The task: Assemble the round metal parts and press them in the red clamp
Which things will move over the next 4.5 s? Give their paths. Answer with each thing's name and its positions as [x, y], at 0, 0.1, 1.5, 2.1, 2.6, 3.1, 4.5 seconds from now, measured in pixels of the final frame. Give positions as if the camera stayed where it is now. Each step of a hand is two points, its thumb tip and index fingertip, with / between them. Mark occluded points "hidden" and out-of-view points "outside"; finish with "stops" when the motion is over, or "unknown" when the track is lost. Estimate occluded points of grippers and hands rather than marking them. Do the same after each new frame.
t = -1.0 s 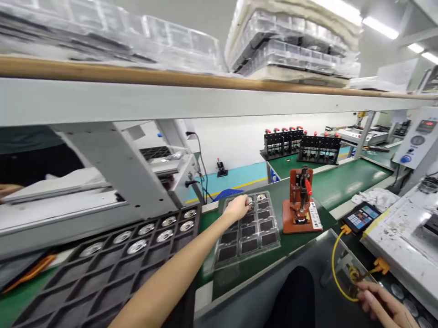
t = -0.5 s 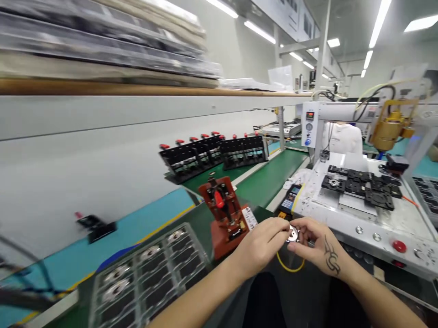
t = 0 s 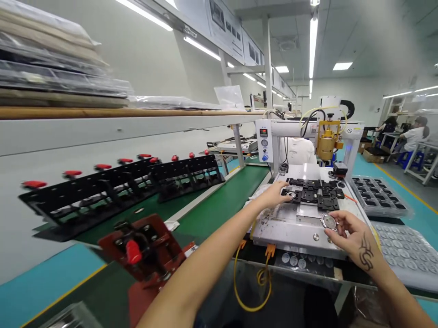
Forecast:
round metal watch case: [329, 222] [343, 224] [290, 192] [290, 192] [290, 192] [290, 192] hidden
round metal watch case: [290, 193] [291, 194] [273, 241] [303, 280] [296, 280] [297, 277] [275, 284]
small round silver disc: hidden hidden hidden hidden [305, 271] hidden [287, 292]
left hand: [291, 199]/[291, 188] [292, 199]/[292, 192] [278, 252]/[278, 238] [301, 297]/[305, 279] [297, 299]/[303, 282] [299, 293]/[303, 277] [278, 292]/[286, 278]
right hand: [326, 230]/[329, 219] [338, 229]/[340, 218] [355, 220]/[357, 218] [314, 273]/[308, 273] [308, 276]/[303, 267] [320, 291]/[315, 292] [290, 285]/[297, 297]

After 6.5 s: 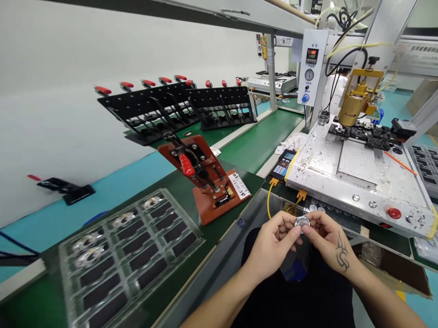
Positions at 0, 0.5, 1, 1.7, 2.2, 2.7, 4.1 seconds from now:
round metal watch case: [302, 222] [291, 225] [281, 201] [236, 191] [228, 191] [211, 201] [215, 203]
round metal watch case: hidden hidden hidden [212, 201] [199, 208] [67, 276] [48, 313]
small round silver disc: [302, 222] [293, 226] [282, 200] [237, 191] [229, 191] [213, 201] hidden
red toggle clamp with lever: [200, 171] [200, 171] [193, 173] [195, 166] [195, 166] [195, 166] [164, 185]
left hand: [304, 227]/[300, 228] [293, 226]/[290, 227] [218, 167]/[189, 190] [201, 197]/[200, 202] [207, 211]/[207, 206] [103, 271]/[112, 252] [123, 291]/[126, 261]
right hand: [303, 227]/[302, 222] [296, 236]/[285, 219] [281, 211]/[278, 194] [239, 197]/[236, 188] [227, 197]/[226, 192] [218, 194]/[227, 191] [170, 206]/[138, 203]

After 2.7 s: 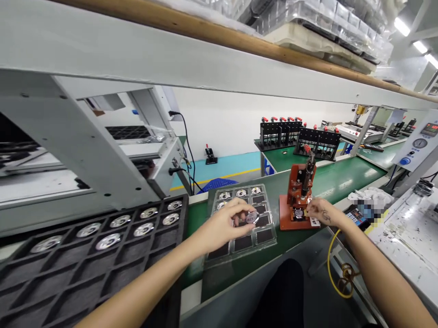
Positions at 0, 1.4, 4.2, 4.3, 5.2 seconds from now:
round metal watch case: [251, 217] [272, 236] [59, 266] [59, 266] hidden
round metal watch case: [222, 206] [222, 206] [243, 195] [252, 198] outside
left hand: [254, 224]/[256, 215] [269, 245]/[277, 228] [247, 202]/[245, 202] [255, 202]/[253, 203] outside
right hand: [305, 210]/[310, 211] [309, 209]/[302, 199] [367, 297]/[356, 291] [367, 297]/[356, 291] outside

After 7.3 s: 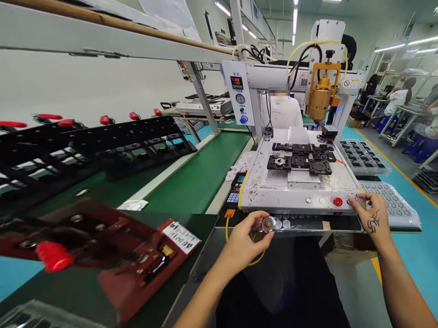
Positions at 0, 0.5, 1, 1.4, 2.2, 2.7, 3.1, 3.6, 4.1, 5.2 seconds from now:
round metal watch case: [267, 224] [282, 239] [280, 239] [283, 238] [274, 252] [271, 256] [273, 259] [273, 260] [275, 259] [259, 262]
small round silver disc: hidden [286, 227] [284, 227] [286, 231] [293, 245] [289, 257] [277, 260] [277, 261] [278, 259] [262, 260]
left hand: [268, 234]/[267, 220] [282, 249]/[288, 235] [276, 250]/[285, 237] [281, 248]/[286, 235] [275, 252]/[275, 240] [269, 259]/[275, 243] [272, 262]/[278, 245] [275, 261]/[280, 245] [277, 266]/[280, 248] [262, 265]/[260, 267]
right hand: [355, 197]/[362, 197] [292, 226]/[284, 227] [284, 231]/[282, 230] [302, 244]/[298, 245] [294, 240]/[296, 244] [288, 249]/[297, 260] [281, 254]/[287, 262] [281, 255]/[287, 263] [280, 257]/[290, 261] [261, 266]/[272, 263]

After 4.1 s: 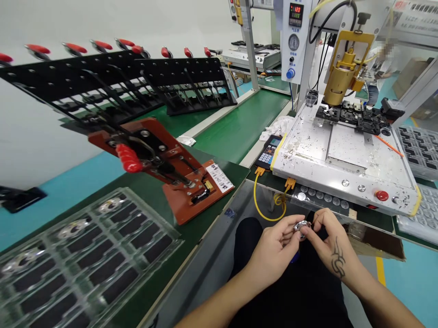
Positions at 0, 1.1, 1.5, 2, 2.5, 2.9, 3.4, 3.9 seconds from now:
round metal watch case: [302, 226] [289, 224] [287, 227] [278, 210] [235, 186] [226, 185] [206, 183] [186, 198]
small round silver disc: [302, 227] [289, 222] [288, 225] [281, 206] [241, 183] [231, 183] [211, 182] [193, 195]
red toggle clamp with lever: [156, 164] [156, 164] [156, 164] [156, 164] [118, 159] [152, 162] stops
left hand: [302, 233]/[306, 218] [291, 227]/[287, 227] [288, 226]/[285, 226] [186, 186]/[191, 186] outside [160, 194]/[165, 201] [191, 206]/[189, 201] unknown
right hand: [305, 226]/[314, 233] [289, 227]/[296, 228] [288, 233]/[287, 212] [284, 214]/[277, 200] [243, 194]/[240, 180] [232, 192]/[228, 182] [213, 189]/[210, 181] [196, 200]/[199, 194]

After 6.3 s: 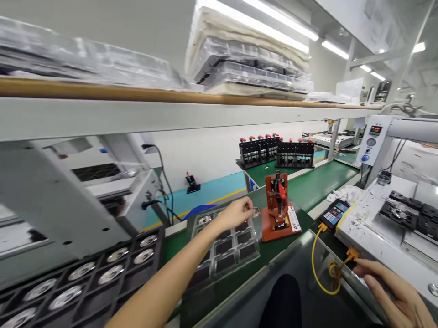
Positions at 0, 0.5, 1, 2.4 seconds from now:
round metal watch case: [398, 214] [398, 214] [397, 208] [364, 217]
round metal watch case: [255, 211] [371, 256] outside [400, 208]
left hand: [257, 210]/[253, 211] [357, 258]/[361, 263] [395, 213]/[397, 199] [368, 229]/[370, 214]
right hand: [365, 278]/[357, 268] [353, 264]/[352, 245] outside [394, 206]/[396, 205]

